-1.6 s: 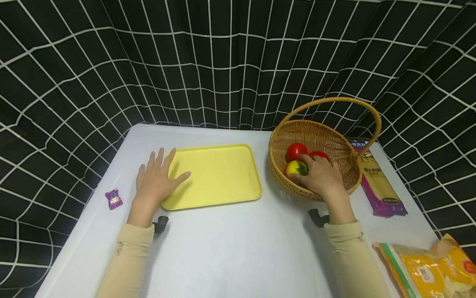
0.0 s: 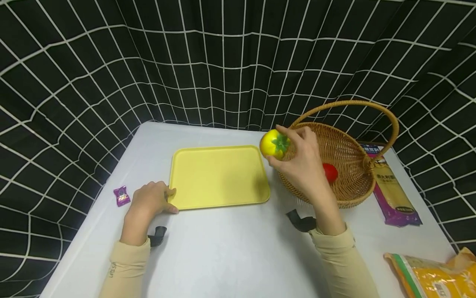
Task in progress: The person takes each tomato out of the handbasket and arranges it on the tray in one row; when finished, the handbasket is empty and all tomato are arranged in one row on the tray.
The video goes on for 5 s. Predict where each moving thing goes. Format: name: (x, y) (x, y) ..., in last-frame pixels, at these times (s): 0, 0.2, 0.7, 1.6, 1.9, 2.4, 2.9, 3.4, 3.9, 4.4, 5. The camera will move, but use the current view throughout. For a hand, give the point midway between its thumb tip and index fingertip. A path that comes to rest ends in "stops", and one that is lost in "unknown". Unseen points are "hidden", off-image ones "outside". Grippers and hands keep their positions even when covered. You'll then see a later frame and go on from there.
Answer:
yellow tomato with green stem: (274, 145) (246, 144) (220, 145) (189, 164) (185, 169) (180, 169) stops
right hand: (277, 143) (251, 143) (222, 144) (190, 162) (185, 167) (184, 167) (213, 155) (285, 157) (311, 156) (308, 168) (306, 174)

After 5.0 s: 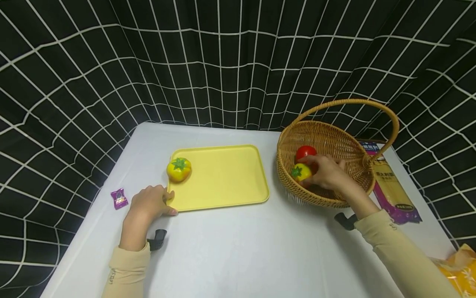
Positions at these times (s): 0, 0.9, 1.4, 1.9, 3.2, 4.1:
yellow-orange tomato with green stem: (301, 174) (302, 150) (270, 147) (228, 139) (203, 165) (204, 166)
right hand: (305, 173) (306, 150) (276, 146) (232, 138) (207, 162) (209, 164)

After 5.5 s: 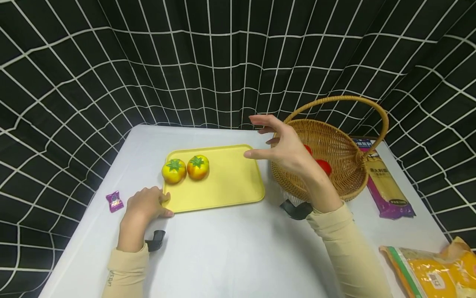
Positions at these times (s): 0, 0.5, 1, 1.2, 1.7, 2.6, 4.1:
all-red tomato: (322, 168) (322, 168) (322, 168) (322, 168) (318, 169) (318, 169) (311, 148)
right hand: (252, 135) (299, 141) (318, 151) (319, 154) (317, 164) (319, 167) (313, 142)

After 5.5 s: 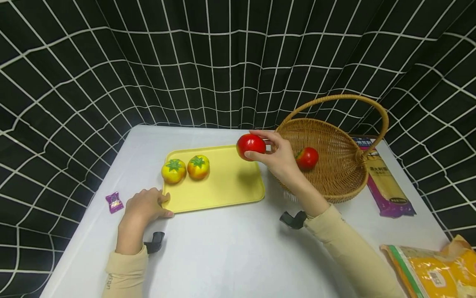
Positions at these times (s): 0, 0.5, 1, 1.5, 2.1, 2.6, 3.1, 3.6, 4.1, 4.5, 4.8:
all-red tomato: (251, 147) (233, 158) (226, 167) (224, 167) (220, 167) stops
right hand: (253, 142) (234, 154) (226, 162) (224, 161) (219, 162) (218, 162) (220, 158) (227, 149) (254, 140) (279, 144) (295, 145)

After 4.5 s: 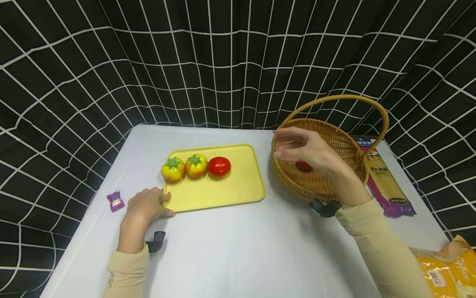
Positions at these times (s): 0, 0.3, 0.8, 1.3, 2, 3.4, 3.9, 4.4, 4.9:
red tomato with yellow top and green stem: (304, 162) (304, 162) (304, 162) (308, 158) (307, 157) (313, 146) (304, 147) (276, 152) (254, 154)
right hand: (279, 143) (296, 145) (311, 145) (312, 153) (308, 155) (318, 143) (311, 145) (284, 151) (262, 152)

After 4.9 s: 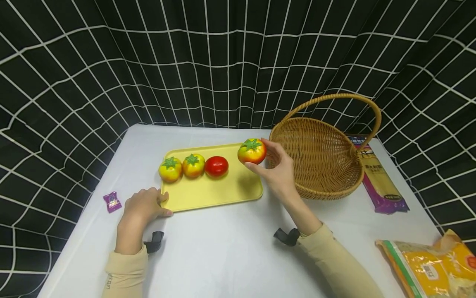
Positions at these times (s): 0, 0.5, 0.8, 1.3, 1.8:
red tomato with yellow top and green stem: (252, 152) (242, 154) (241, 157) (240, 163) (239, 164)
right hand: (259, 151) (248, 153) (248, 157) (247, 163) (246, 164)

